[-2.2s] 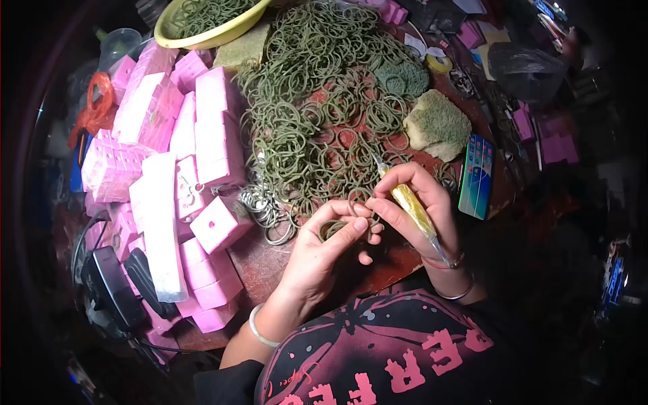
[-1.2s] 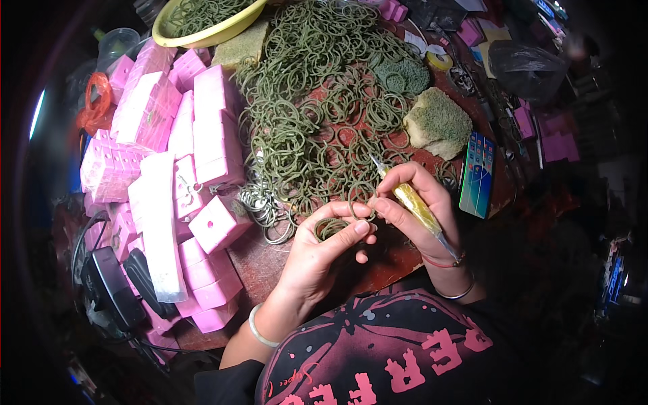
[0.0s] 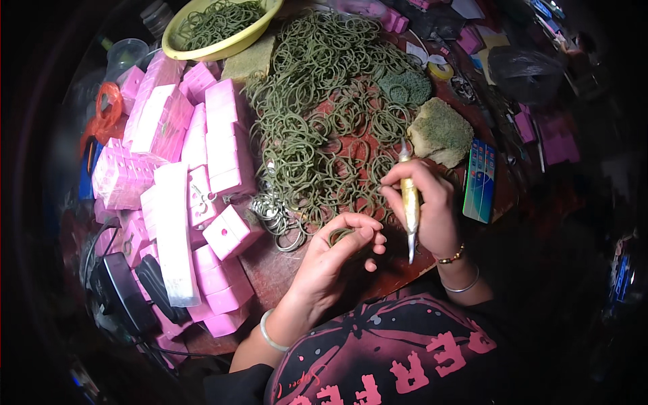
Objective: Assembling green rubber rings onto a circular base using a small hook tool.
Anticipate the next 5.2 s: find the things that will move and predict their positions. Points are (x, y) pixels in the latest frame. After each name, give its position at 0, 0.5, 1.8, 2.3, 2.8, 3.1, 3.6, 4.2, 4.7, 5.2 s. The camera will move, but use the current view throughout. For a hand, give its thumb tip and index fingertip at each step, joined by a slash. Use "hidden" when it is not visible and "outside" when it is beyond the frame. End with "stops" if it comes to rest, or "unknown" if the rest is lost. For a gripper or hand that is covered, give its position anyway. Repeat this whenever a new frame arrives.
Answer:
yellow-wrapped hook tool: (409, 200) (426, 205) (496, 195) (490, 194) (499, 198) (452, 213) (465, 215) (411, 209) (412, 214) (436, 206)
bunch of green rubber rings: (341, 237) (334, 232) (343, 234) (341, 235) (343, 235) (344, 235) (350, 241) (354, 245) (357, 248) (350, 241)
green rubber ring: hidden (401, 197) (368, 218) (368, 217) (370, 218) (370, 219) (376, 225) (372, 229) (379, 233) (372, 225)
left hand: (366, 230)/(372, 226) (359, 223)/(363, 212) (370, 228)/(368, 224) (370, 228)/(366, 225) (371, 229)/(368, 223) (371, 229)/(367, 225) (377, 237)/(374, 232) (383, 243)/(383, 242) (389, 252)/(389, 248) (379, 239)/(378, 236)
right hand: (389, 191)/(395, 179) (388, 188)/(397, 176) (474, 184)/(504, 167) (464, 185)/(497, 169) (475, 181)/(502, 167) (430, 188)/(438, 180) (437, 194)/(439, 187) (385, 207)/(374, 196) (383, 212)/(372, 206) (402, 206)/(403, 196)

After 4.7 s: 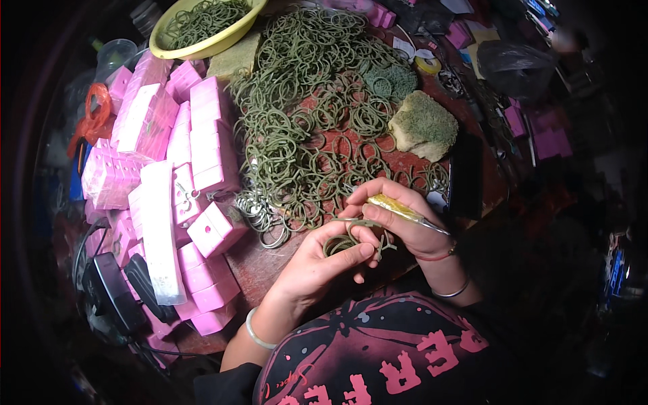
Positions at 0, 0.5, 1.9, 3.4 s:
yellow-wrapped hook tool: (396, 209) (420, 201) (393, 229) (409, 222)
bunch of green rubber rings: (339, 244) (332, 237) (314, 228) (314, 233)
green rubber ring: (361, 229) (354, 221) (338, 208) (341, 217)
left hand: (372, 248)/(372, 244) (362, 235)/(361, 232) (338, 216)/(340, 209) (328, 220)/(338, 199)
right hand: (366, 207)/(355, 201) (384, 200)/(386, 190) (355, 231)/(367, 213) (368, 218)/(378, 203)

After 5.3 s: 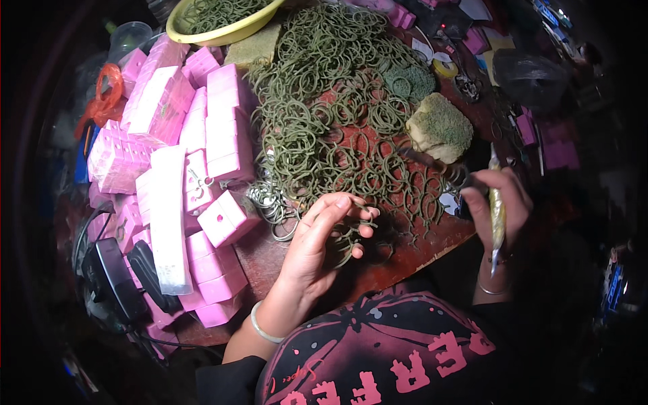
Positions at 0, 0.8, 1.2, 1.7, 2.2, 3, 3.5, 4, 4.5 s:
yellow-wrapped hook tool: (496, 211) (482, 225) (478, 227) (475, 229) (474, 229) (473, 229) (472, 228) (509, 194) (504, 140)
black soldering iron: (451, 174) (436, 199) (429, 208) (425, 209) (425, 209) (424, 209) (423, 208) (479, 157) (491, 110)
right hand: (460, 186)/(481, 174) (442, 212)/(463, 196) (438, 219)/(459, 203) (434, 218)/(455, 205) (433, 219)/(453, 208) unknown

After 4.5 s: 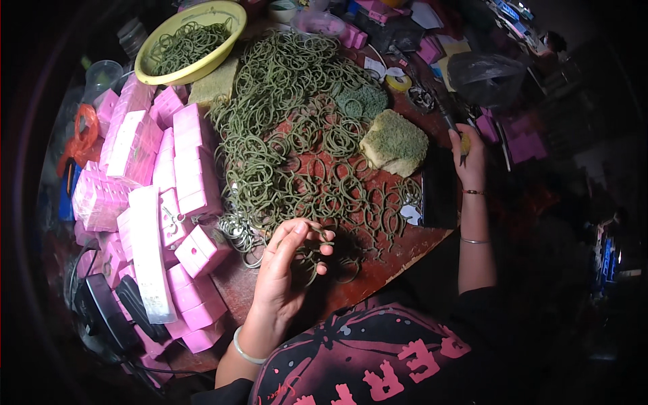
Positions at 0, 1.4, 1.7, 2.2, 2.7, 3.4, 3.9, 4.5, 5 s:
yellow-wrapped hook tool: (464, 144) (379, 247) (385, 246) (393, 234) (392, 238) (380, 249) (376, 258) (393, 244) (390, 250)
left hand: (297, 226)/(309, 225) (300, 225)/(313, 226) (304, 225)/(318, 217) (309, 232)/(317, 224) (302, 226)/(316, 222) (298, 229)/(314, 231) (299, 229)/(313, 231) (305, 231)/(318, 231) (332, 245)/(335, 230)
right hand: (452, 132)/(458, 128) (341, 241)/(343, 238) (344, 241)/(344, 237) (353, 229)/(351, 227) (352, 230)/(353, 229) (353, 240)/(360, 228) (356, 247)/(358, 236) (353, 236)/(362, 229) (349, 250)/(356, 247)

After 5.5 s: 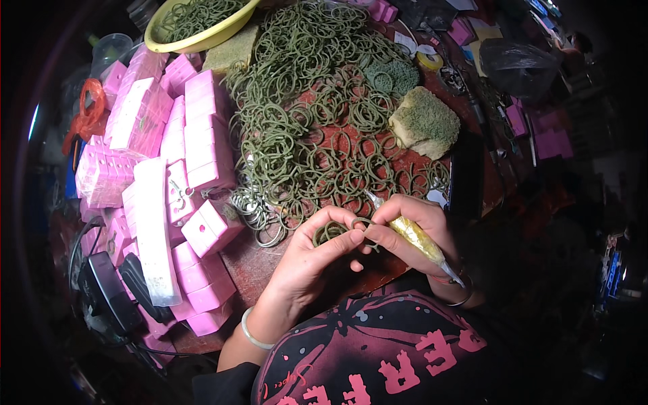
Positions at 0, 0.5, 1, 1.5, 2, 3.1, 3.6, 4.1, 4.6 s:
yellow-wrapped hook tool: (414, 237) (409, 233) (407, 230) (405, 229) (403, 228) (402, 227) (407, 228) (397, 244) (411, 236)
green rubber ring: (363, 232) (355, 221) (354, 218) (354, 215) (353, 214) (351, 214) (354, 215) (358, 213) (359, 214)
left hand: (358, 234)/(356, 226) (347, 227)/(348, 217) (342, 221)/(347, 216) unknown
right hand: (368, 233)/(377, 229) (366, 226)/(373, 223) (366, 226)/(371, 222) (364, 223)/(370, 220) (362, 223)/(370, 219) (362, 224)/(367, 220) (364, 222)/(373, 217) (363, 233)/(369, 217) (368, 223)/(378, 220)

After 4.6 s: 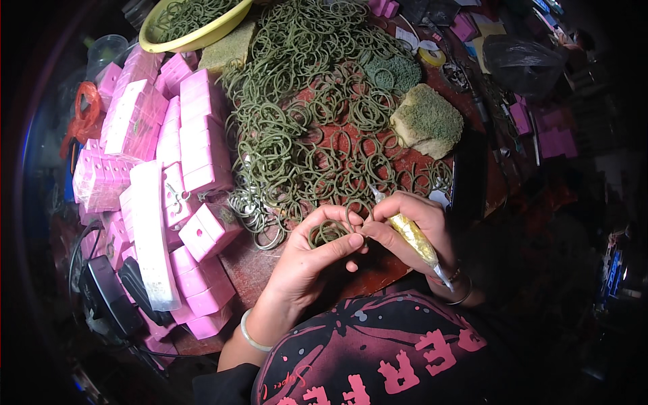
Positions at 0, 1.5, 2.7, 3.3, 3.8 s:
yellow-wrapped hook tool: (411, 237) (449, 247) (479, 202) (477, 129) (476, 220)
black soldering iron: (480, 105) (480, 105) (444, 153) (452, 94) (439, 178)
green rubber ring: (358, 214) (401, 234) (330, 214) (340, 226) (344, 218)
left hand: (357, 237)/(354, 218) (359, 161)/(368, 159) (307, 202)/(313, 200) (308, 213)/(320, 208) (317, 210)/(331, 203)
right hand: (367, 223)/(378, 220) (410, 235)/(415, 233) (455, 163)/(469, 149) (464, 107)/(472, 109) (444, 190)/(463, 175)

